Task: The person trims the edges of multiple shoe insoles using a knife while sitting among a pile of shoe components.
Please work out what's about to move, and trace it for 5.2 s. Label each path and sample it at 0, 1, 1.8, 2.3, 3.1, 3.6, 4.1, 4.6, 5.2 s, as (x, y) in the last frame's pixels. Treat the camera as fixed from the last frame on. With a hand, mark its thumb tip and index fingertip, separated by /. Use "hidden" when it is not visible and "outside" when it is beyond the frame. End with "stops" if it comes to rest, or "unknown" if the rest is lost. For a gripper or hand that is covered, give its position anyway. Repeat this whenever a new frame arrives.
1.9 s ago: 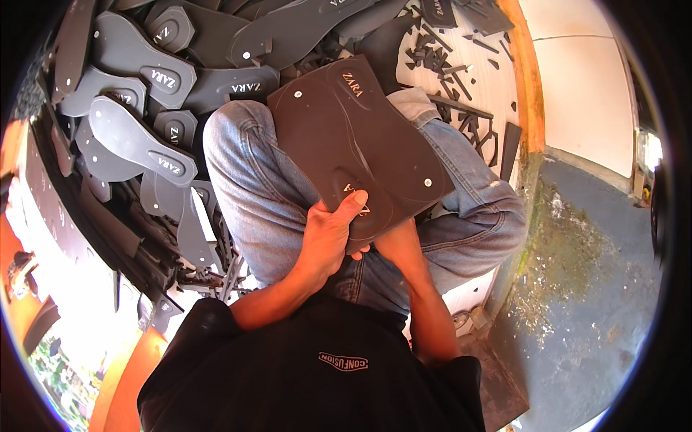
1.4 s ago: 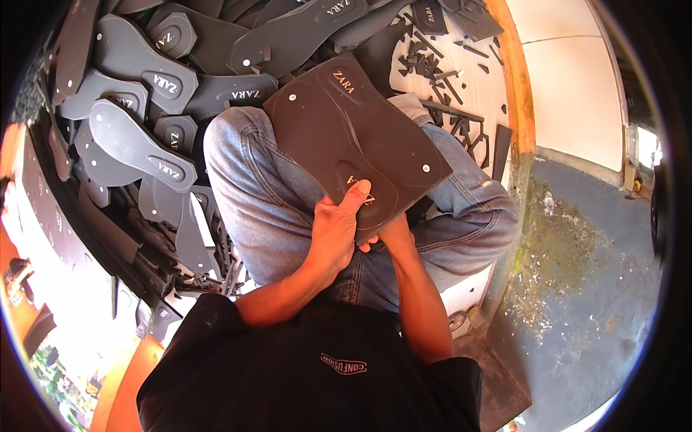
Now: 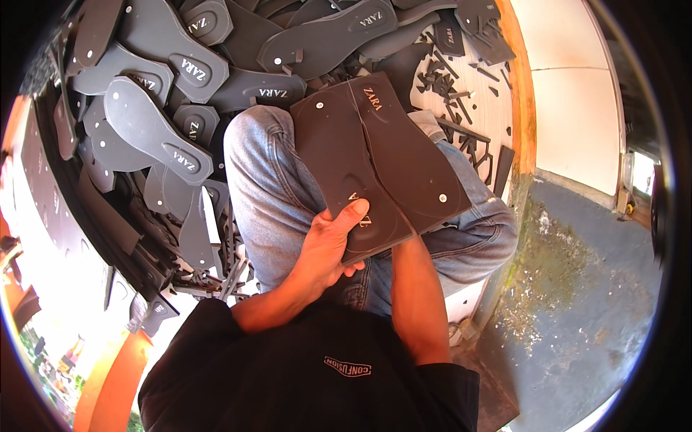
black ZARA insole: (341, 173) (319, 230) (345, 271) (362, 264) (396, 177) (370, 182) (354, 199) (335, 274) (340, 282)
black ZARA insole: (405, 154) (421, 167) stops
trimming knife with worn handle: hidden (410, 167) (410, 245) (443, 166) (439, 247) (431, 222) (422, 201) (398, 244) (391, 218)
left hand: (363, 198)/(367, 217) (306, 288)/(312, 275) (364, 200)/(356, 207) (373, 178)/(371, 187) (418, 204)/(414, 208) (397, 217)/(394, 212) (364, 228)/(364, 220) (357, 196)/(356, 203) (372, 221)/(370, 223)
right hand: (362, 165)/(371, 152) (359, 193)/(358, 204) (399, 240)/(410, 255) (417, 187)/(412, 198) (432, 252)/(435, 271) (422, 222)/(427, 233) (395, 231)/(396, 242) (385, 243)/(398, 259) (376, 218)/(384, 223)

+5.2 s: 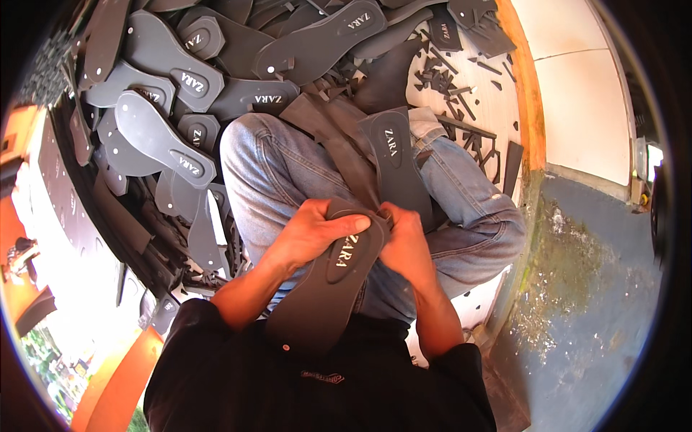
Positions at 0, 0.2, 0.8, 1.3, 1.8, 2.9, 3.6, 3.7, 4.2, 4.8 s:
black ZARA insole: (327, 279) (329, 276) (367, 168) (361, 176) (342, 178) (127, 4) stops
black ZARA insole: (397, 167) (397, 167) (397, 167) (397, 167) (397, 167) (342, 255) (335, 261) (341, 269) (318, 149) (356, 179)
trimming knife with worn handle: (386, 216) (416, 183) (459, 228) (426, 254) (409, 207) (414, 231) (386, 219) (392, 205) (449, 218) (431, 255)
left hand: (361, 218)/(362, 220) (363, 208)/(368, 213) (397, 199)/(406, 209) (391, 211)/(394, 223) (382, 230)/(385, 235) (365, 193)/(352, 189) (364, 204)/(353, 199) (368, 205)/(354, 198) (366, 178)/(364, 175) (407, 228)/(405, 220)
right hand: (369, 216)/(379, 221) (389, 208)/(386, 222) (429, 234)/(426, 254) (417, 257)/(421, 272) (399, 220)/(405, 226) (398, 237)/(409, 252) (379, 222)/(386, 227) (379, 204)/(385, 209) (428, 226)/(432, 247) (424, 262)/(428, 273)

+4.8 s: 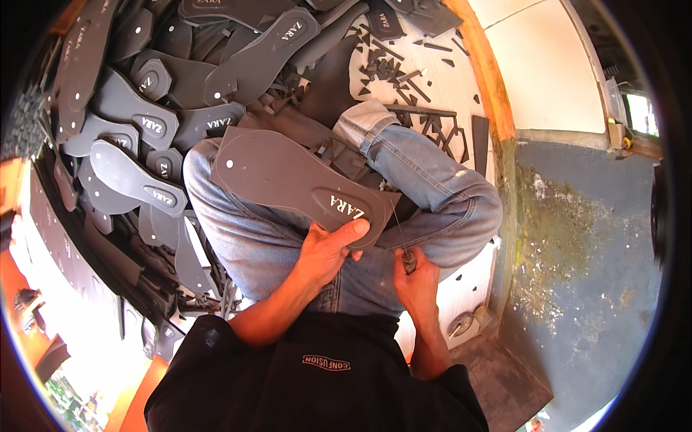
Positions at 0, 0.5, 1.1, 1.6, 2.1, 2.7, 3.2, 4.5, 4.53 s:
black ZARA insole: (303, 184) (263, 195) (280, 262) (287, 270) (307, 273) (308, 164) (317, 177) (68, 53) (66, 52)
trimming knife with worn handle: (404, 246) (384, 191) (380, 238) (372, 249) (368, 189) (441, 183) (410, 234) (388, 193) (388, 195)
left hand: (364, 222)/(362, 215) (330, 232)/(329, 222) (275, 198)/(285, 195) (296, 214)/(303, 212) (331, 228)/(334, 224) (358, 187)/(366, 197) (351, 198)/(360, 203) (74, 267)/(74, 263) (81, 287)/(80, 284)
right hand: (398, 254)/(405, 264) (365, 204)/(368, 213) (362, 247)/(378, 259) (365, 253)/(378, 262) (347, 199)/(358, 201) (390, 197)/(388, 211) (399, 239)/(410, 258) (373, 207)/(381, 217) (371, 206)/(380, 216)

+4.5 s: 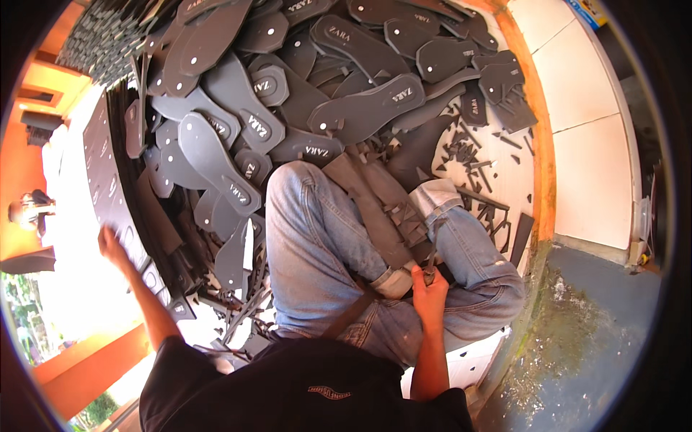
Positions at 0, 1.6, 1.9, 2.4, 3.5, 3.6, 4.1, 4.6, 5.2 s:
trimming knife with worn handle: (430, 262) (402, 254) (403, 254) (448, 262) (490, 239) (481, 245) (501, 244) (495, 242) (512, 269)
long black sheet of ZARA insoles: (106, 167) (117, 212) (117, 199) (259, 207) (390, 192) (389, 191) (397, 193) (396, 202) (409, 195)
left hand: (106, 231)/(106, 228) (163, 261)/(182, 257) (148, 242)/(157, 238) (250, 267)/(270, 257) (402, 244)/(407, 243) (392, 251)/(399, 251) (276, 247)/(284, 230) (269, 270)/(270, 249) (259, 261)/(263, 239)
right hand: (414, 268)/(418, 278) (390, 266)/(401, 273) (391, 265)/(401, 271) (424, 263)/(414, 261) (469, 239)/(462, 249) (457, 246)/(450, 256) (481, 233)/(476, 235) (462, 241)/(462, 251) (477, 258)/(476, 257)

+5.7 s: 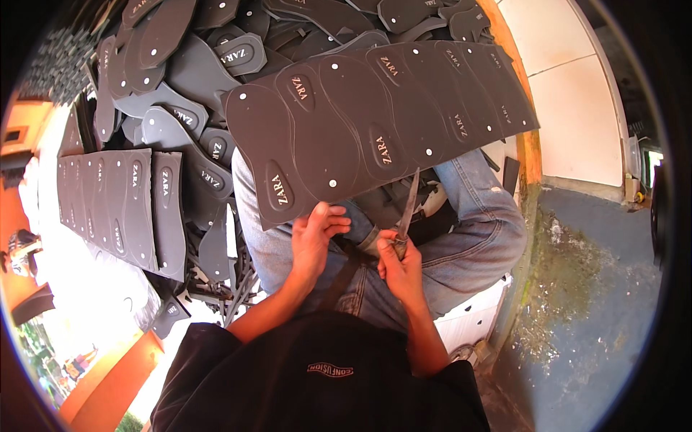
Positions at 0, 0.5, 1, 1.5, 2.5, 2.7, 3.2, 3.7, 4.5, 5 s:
trimming knife with worn handle: (408, 216) (400, 230) (391, 258) (384, 258) (365, 202) hidden hidden hidden (313, 82) (316, 129)
long black sheet of ZARA insoles: (373, 119) (377, 114) (384, 154) (376, 161) (373, 157) (372, 156) (370, 155) (372, 153) (431, 135) (431, 135)
black two-insole sheet piece: hidden hidden hidden hidden hidden hidden hidden hidden (278, 179) (100, 208)
left hand: (319, 203)/(332, 204) (339, 169)/(344, 184) (348, 213)/(353, 226) (344, 216)/(349, 226) (335, 209)/(344, 228) (333, 209)/(343, 232) (332, 207)/(342, 232) (329, 206)/(341, 233) (331, 227)/(341, 253) (142, 232)/(166, 242)
right hand: (382, 239)/(381, 236) (383, 257)/(386, 250) (381, 278)/(384, 273) (377, 273)/(375, 272) (358, 220)/(361, 209) (358, 215)/(360, 199) (360, 181)/(365, 170) (353, 168)/(358, 159) (337, 148)/(340, 144) (294, 179)/(292, 178)

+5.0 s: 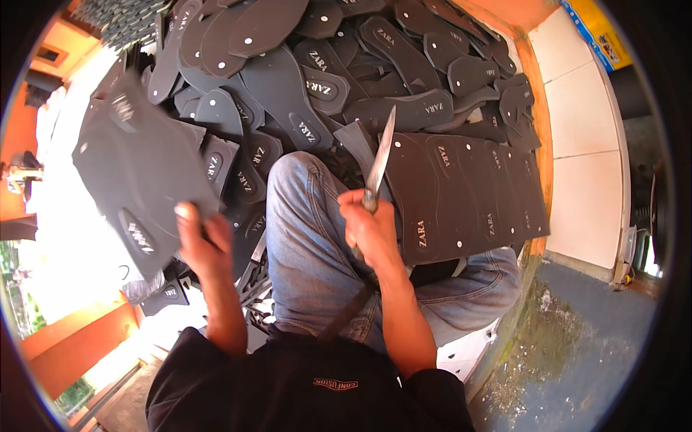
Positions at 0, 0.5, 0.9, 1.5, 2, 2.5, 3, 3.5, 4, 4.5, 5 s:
trimming knife with worn handle: (377, 167) (401, 250) (359, 260) (405, 243) (399, 240) (404, 242) (429, 234) (467, 250) (513, 281) (489, 269) (491, 267)
black-handled knife with shiny blade: hidden (256, 251) (257, 249) (394, 245) (394, 239) (392, 239) (377, 220) (364, 102) (409, 114) stops
black two-insole sheet piece: (146, 173) (148, 194) stops
left hand: (180, 211)/(202, 229) (240, 249)/(238, 250) (250, 272)/(240, 261) (340, 256)/(342, 265) (343, 251)/(346, 256) (346, 258)/(349, 257) (348, 253)/(353, 255) (343, 144)/(335, 133) (368, 177)/(366, 173) (377, 191)/(375, 187) (374, 192)/(372, 187)
right hand: (346, 207)/(342, 205) (373, 284)/(373, 277) (351, 281)/(357, 268) (416, 272)/(416, 268) (421, 268)/(418, 269) (420, 269)/(415, 272) (426, 263)/(420, 264) (467, 269)/(453, 270) (494, 284)/(499, 285) (473, 282)/(483, 281) (472, 279)/(480, 278)

